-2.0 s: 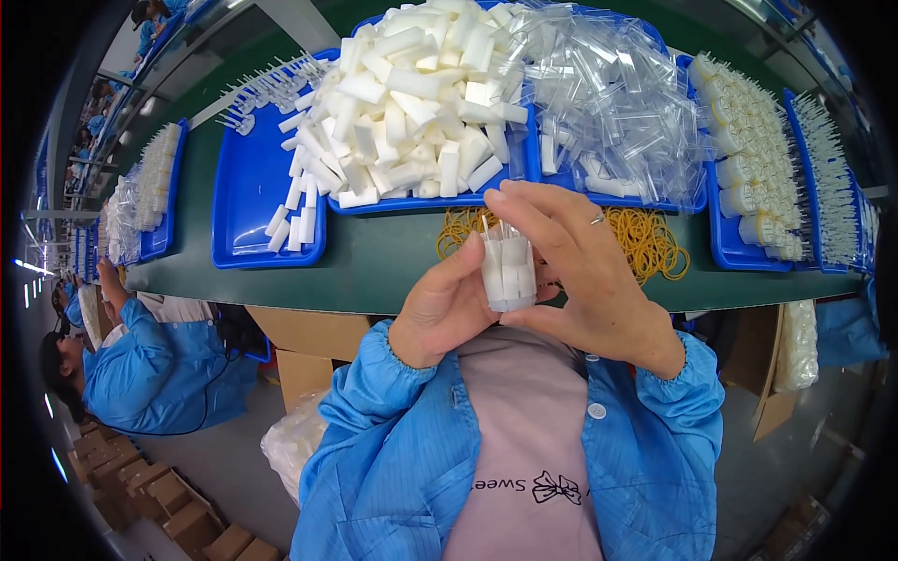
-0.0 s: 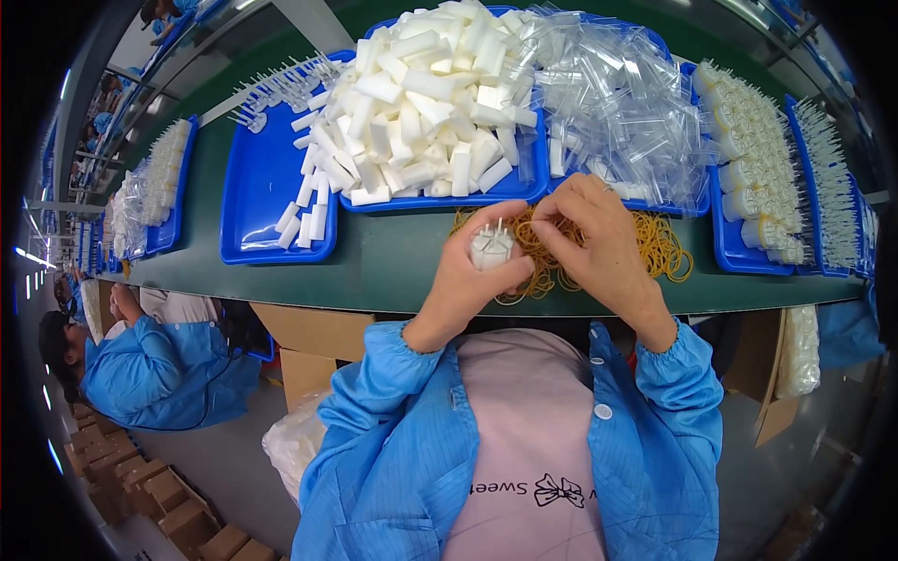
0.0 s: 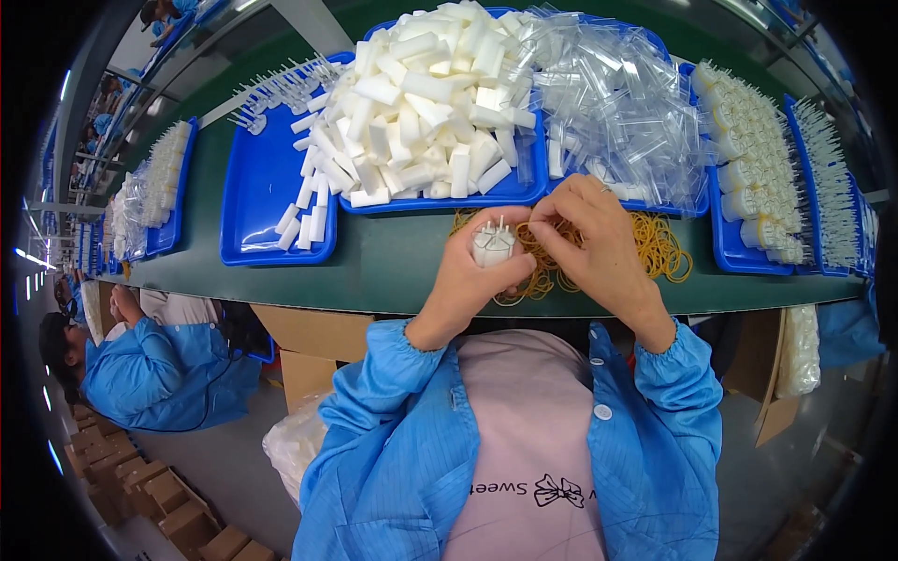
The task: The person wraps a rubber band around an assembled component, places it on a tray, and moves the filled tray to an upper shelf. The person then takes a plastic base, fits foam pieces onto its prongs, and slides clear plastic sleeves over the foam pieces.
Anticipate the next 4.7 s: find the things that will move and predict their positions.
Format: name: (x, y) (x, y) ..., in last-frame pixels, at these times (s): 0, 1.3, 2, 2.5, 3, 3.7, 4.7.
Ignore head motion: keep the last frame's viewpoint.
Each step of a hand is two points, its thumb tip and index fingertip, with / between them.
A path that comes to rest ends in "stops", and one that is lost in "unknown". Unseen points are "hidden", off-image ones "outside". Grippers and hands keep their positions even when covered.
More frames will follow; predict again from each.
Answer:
assembled foam and clear sleeve component: (492, 247) (508, 291) (669, 252) (753, 234) (746, 234) (739, 231) (729, 224)
yellow rubber band: (532, 231) (584, 281) (665, 251) (750, 235) (742, 235) (734, 232) (724, 225)
left hand: (530, 266)/(527, 221) (567, 305)/(515, 222) (543, 284)/(517, 174) (503, 243)/(515, 191) (495, 233)/(507, 195) (511, 233)/(524, 208) (518, 244)/(534, 226)
right hand: (544, 224)/(552, 224) (640, 253)/(596, 189) (665, 275)/(689, 236) (739, 236)/(769, 227) (743, 248)/(772, 244) (738, 245)/(760, 238) (765, 292)/(767, 278)

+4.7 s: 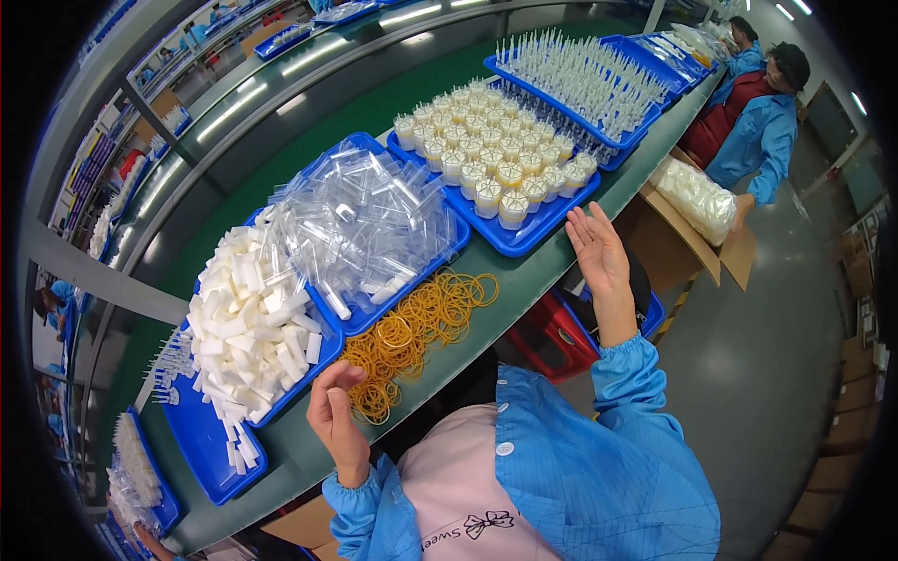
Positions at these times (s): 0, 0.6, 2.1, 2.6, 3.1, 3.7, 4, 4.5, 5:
assembled foam and clear sleeve component: (514, 210) (514, 210) (504, 182) (486, 187) (432, 194) (311, 123) (297, 142) hidden hidden
yellow rubber band: (512, 215) (512, 215) (504, 187) (486, 192) (433, 198) hidden hidden hidden hidden
blue tray of assembled components: (494, 160) (494, 160) (500, 147) (455, 162) (341, 196) (221, 140) (231, 141) (248, 136) (135, 298)
left hand: (331, 388)/(345, 365) (338, 389)/(353, 366) (331, 407)/(341, 387) (329, 411)/(339, 393) (317, 435)/(326, 414) (270, 464)/(275, 453) (229, 462)/(235, 455) (220, 450)/(225, 445) (228, 472)/(229, 464)
right hand: (588, 219)/(588, 204) (595, 214)/(586, 207) (548, 179)/(550, 164) (538, 192)/(532, 169) (486, 182)/(472, 158) (342, 80)/(333, 76) (313, 96)/(307, 97) (328, 87)/(332, 97) (312, 36)/(318, 24)

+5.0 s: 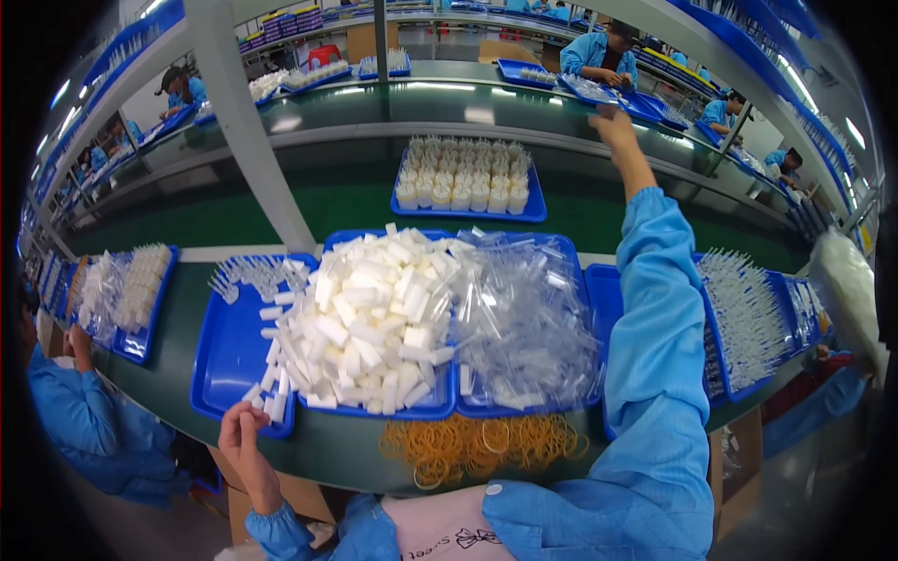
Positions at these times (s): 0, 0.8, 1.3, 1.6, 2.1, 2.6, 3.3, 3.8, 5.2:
plastic base with prongs: hidden hidden hidden (229, 278) (222, 278) (257, 383) (412, 488) (413, 488) (402, 472)
white foam piece: hidden hidden hidden (429, 369) (436, 364) (451, 378) (454, 452) (421, 486) (412, 466)
left hand: (244, 411)/(249, 405) (236, 441)/(242, 428) (247, 377)/(240, 353) (246, 312)/(237, 290) (218, 274)/(218, 269) (232, 389)/(241, 370) (397, 494)/(400, 485) (406, 496)/(406, 480) (388, 488)/(401, 479)
right hand: (588, 117)/(595, 107) outside/(82, 192) outside (495, 499)/(488, 478) (446, 373)/(446, 353) (458, 381)/(463, 365) (475, 434)/(466, 428) (434, 480)/(431, 471) (447, 420)/(444, 414)

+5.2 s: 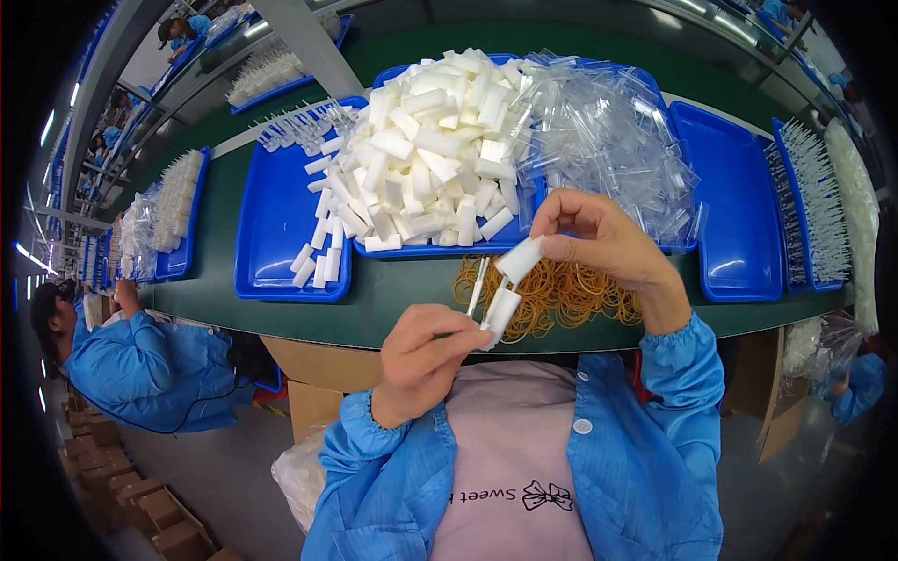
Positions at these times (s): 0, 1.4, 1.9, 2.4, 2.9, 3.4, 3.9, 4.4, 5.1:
plastic base with prongs: (484, 324) (485, 335) (483, 340) (475, 333) (474, 351) (471, 352) (447, 311) (449, 315) (462, 324)
white foam piece: (501, 310) (506, 330) hidden hidden hidden hidden hidden hidden hidden
white foam piece: (521, 259) (517, 292) (499, 314) hidden hidden hidden hidden hidden hidden
white foam piece: hidden (532, 293) (516, 303) (482, 300) (495, 312) (493, 333) (463, 289) (461, 292) (481, 300)
white foam piece: hidden hidden hidden hidden hidden hidden (482, 225) (479, 207) (474, 231)
left hand: (466, 348)/(485, 330) (464, 370)/(491, 353) (460, 359)/(484, 341) (476, 352)/(442, 306) (473, 372)/(430, 343) (472, 366)/(437, 346) (433, 320)/(425, 302) (435, 324)/(429, 304) (449, 330)/(447, 317)
right hand: (543, 245)/(537, 241) (537, 276)/(543, 284) (538, 307)/(523, 289) (525, 350)/(503, 326) (512, 306)/(493, 272) (512, 321)/(508, 304) (501, 236)/(485, 221) (480, 231)/(471, 207) (475, 232)/(462, 198)

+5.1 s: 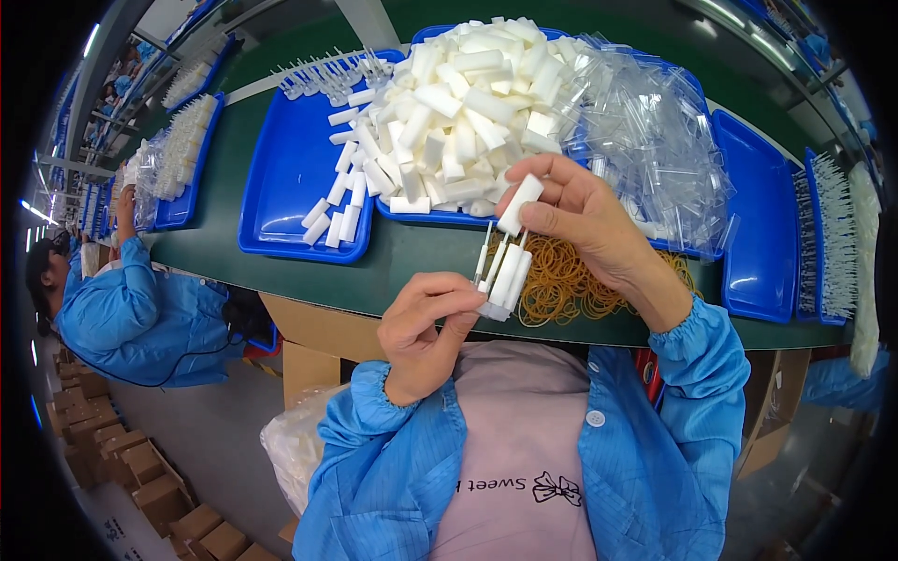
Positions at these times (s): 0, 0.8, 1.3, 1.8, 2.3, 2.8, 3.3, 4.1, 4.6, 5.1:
plastic base with prongs: (492, 303) (494, 304) (499, 324) (464, 304) (475, 314) (482, 315) (486, 318) (477, 298) (480, 301) (487, 312)
white foam piece: (521, 205) (537, 244) (521, 305) (482, 286) (493, 290) (500, 290) hidden hidden hidden hidden
white foam piece: hidden hidden hidden hidden (516, 203) (522, 218) (510, 277) (497, 276) (504, 277) (513, 295)
white foam piece: hidden hidden hidden hidden hidden hidden hidden (519, 195) (513, 199) (538, 235)
left hand: (476, 308)/(479, 294) (473, 321)/(496, 306) (496, 326)/(471, 268) (452, 308)/(453, 291) (461, 318)/(465, 305) (469, 325)/(476, 309) (467, 341)/(491, 323) (461, 303)/(465, 288) (465, 303)/(474, 288) (464, 332)/(490, 312)
right hand: (525, 206)/(509, 168) (552, 229)/(542, 226) (516, 293)/(511, 289) (488, 226)/(476, 207) (533, 196)/(521, 191) (535, 197)/(517, 204) (502, 251)/(515, 270) (532, 193)/(520, 184) (532, 203)/(521, 187) (543, 210)/(536, 217)

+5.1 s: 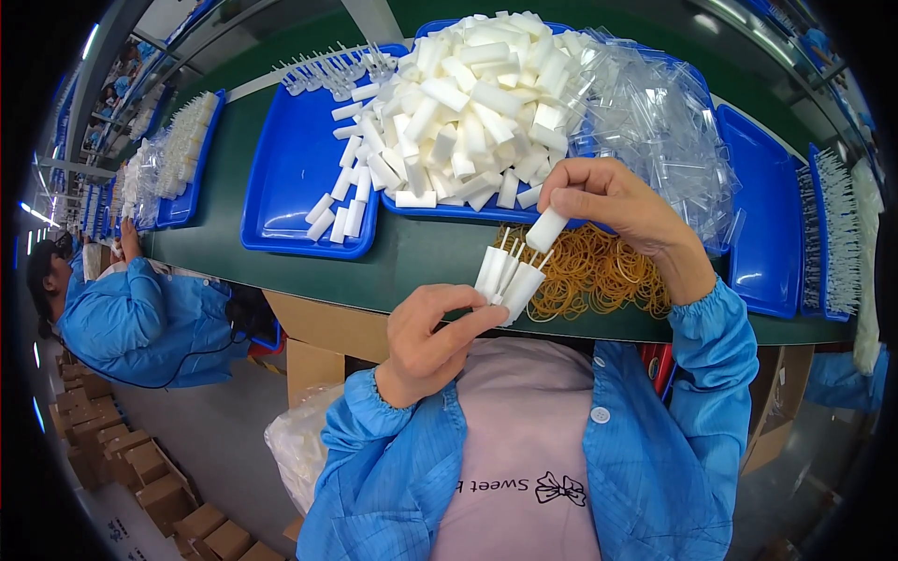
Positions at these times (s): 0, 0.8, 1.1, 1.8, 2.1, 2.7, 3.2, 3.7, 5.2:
plastic base with prongs: (495, 307) (504, 319) (506, 323) (480, 302) (467, 290) (455, 296) (453, 291) (465, 296) (478, 299)
white foam piece: (547, 229) (543, 262) (524, 296) (509, 288) (495, 283) (483, 287) (481, 283) (495, 286) (506, 287)
clear plastic sleeve: hidden hidden hidden hidden hidden hidden (579, 155) (575, 255) (561, 284)
left hand: (472, 327)/(498, 307) (489, 335)/(511, 323) (488, 334)/(511, 325) (495, 323)/(476, 275) (477, 308)/(459, 258) (459, 306)/(451, 262) (458, 303)/(450, 261) (477, 318)/(460, 268) (477, 310)/(479, 276)
right hand: (552, 203)/(544, 211) (551, 242)/(558, 242) (523, 283)/(532, 280) (528, 273)/(530, 261) (590, 168)/(581, 155) (566, 171)/(575, 153) (588, 167)/(593, 156) (598, 247)/(587, 235) (577, 286)/(579, 266)

